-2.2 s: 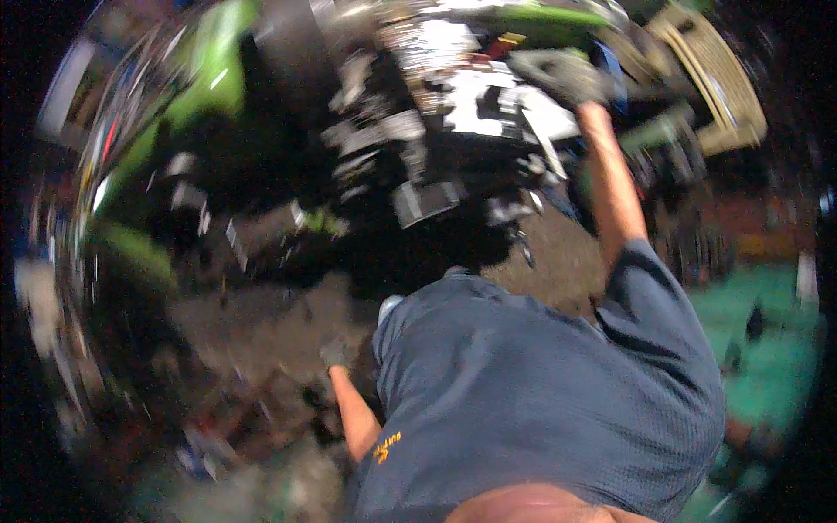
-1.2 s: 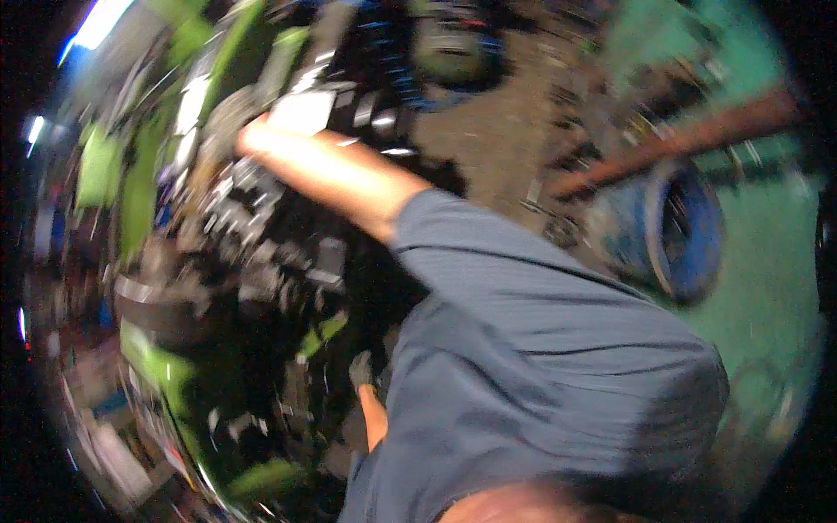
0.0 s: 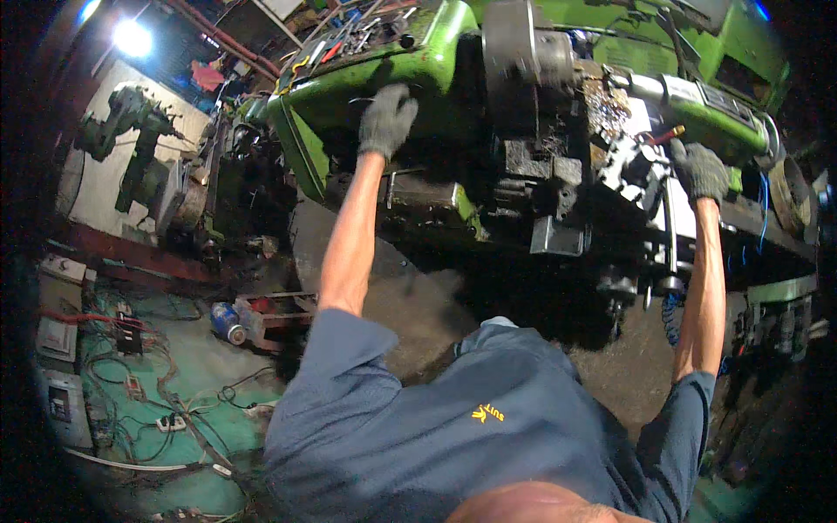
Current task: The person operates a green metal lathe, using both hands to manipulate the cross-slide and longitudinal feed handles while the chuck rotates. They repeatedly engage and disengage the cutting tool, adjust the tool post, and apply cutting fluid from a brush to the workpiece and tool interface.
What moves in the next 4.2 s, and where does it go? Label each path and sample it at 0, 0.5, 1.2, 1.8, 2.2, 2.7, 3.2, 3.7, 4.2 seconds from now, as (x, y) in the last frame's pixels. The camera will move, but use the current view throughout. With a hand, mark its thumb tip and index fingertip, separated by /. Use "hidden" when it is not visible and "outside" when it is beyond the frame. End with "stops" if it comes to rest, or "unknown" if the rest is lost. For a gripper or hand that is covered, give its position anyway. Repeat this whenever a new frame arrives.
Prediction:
left hand: (412, 108)/(403, 95) (430, 33)/(425, 38) (419, 41)/(412, 38) (424, 41)/(411, 41) stops
right hand: (672, 139)/(686, 158) (683, 153)/(698, 165) (704, 187)/(702, 186) (687, 192)/(697, 203) (686, 197)/(695, 206) stops

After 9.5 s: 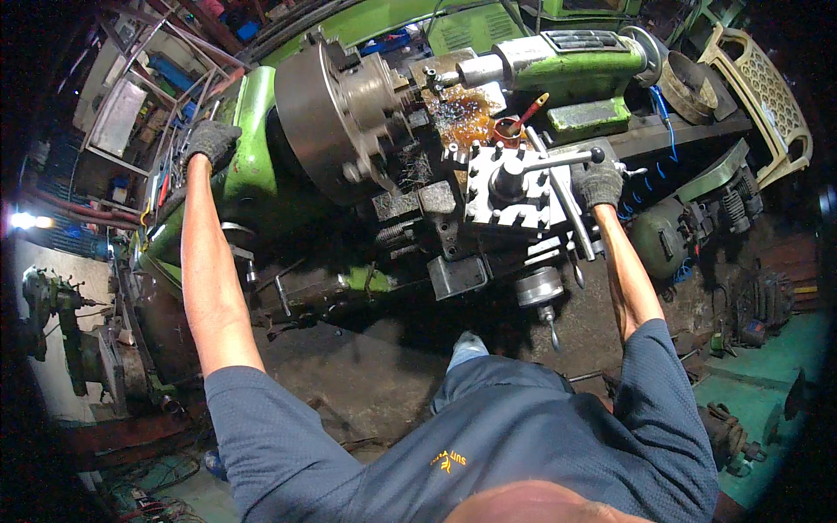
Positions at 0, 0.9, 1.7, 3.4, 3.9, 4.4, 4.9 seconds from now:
bent metal control lever with black knob: hidden hidden hidden (388, 306) (388, 281) (388, 298) (388, 298)
left hand: (238, 132)/(229, 141) (240, 132)/(229, 137) (220, 127)/(216, 135) (411, 328)/(407, 323) (416, 282)/(411, 274) (515, 145)/(515, 129) (533, 158)/(530, 156)
right hand: (574, 157)/(588, 157) (577, 160)/(589, 158) (576, 159)/(587, 155) (583, 164)/(590, 163) (576, 165)/(581, 164) stops

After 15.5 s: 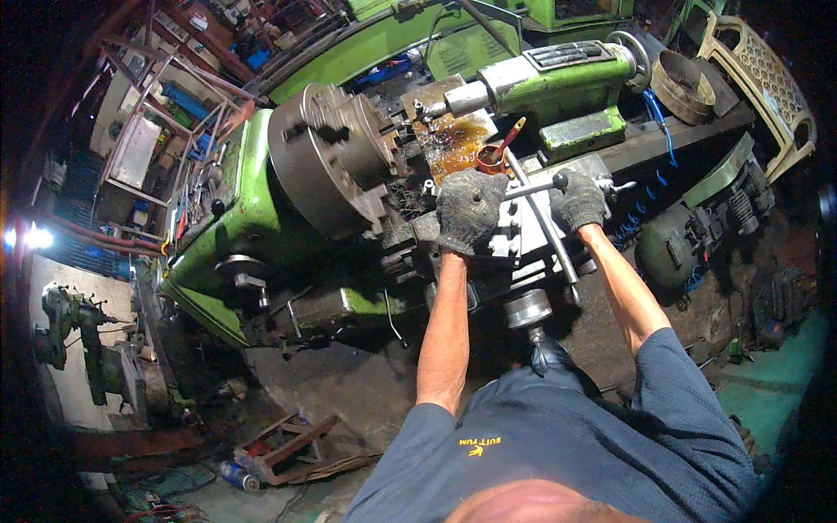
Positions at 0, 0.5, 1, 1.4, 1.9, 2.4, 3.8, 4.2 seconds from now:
left hand: (500, 187)/(492, 192) (493, 189)/(491, 189) (496, 189)/(492, 189) (580, 178)/(567, 173) (582, 187)/(574, 188) (584, 191)/(582, 190) (583, 200)/(580, 196) (584, 200)/(580, 196)
right hand: (557, 186)/(564, 183) (554, 185)/(562, 185) (576, 186)/(575, 180) (642, 72)/(652, 68) (637, 51)/(648, 49) (647, 55)/(651, 52) stops

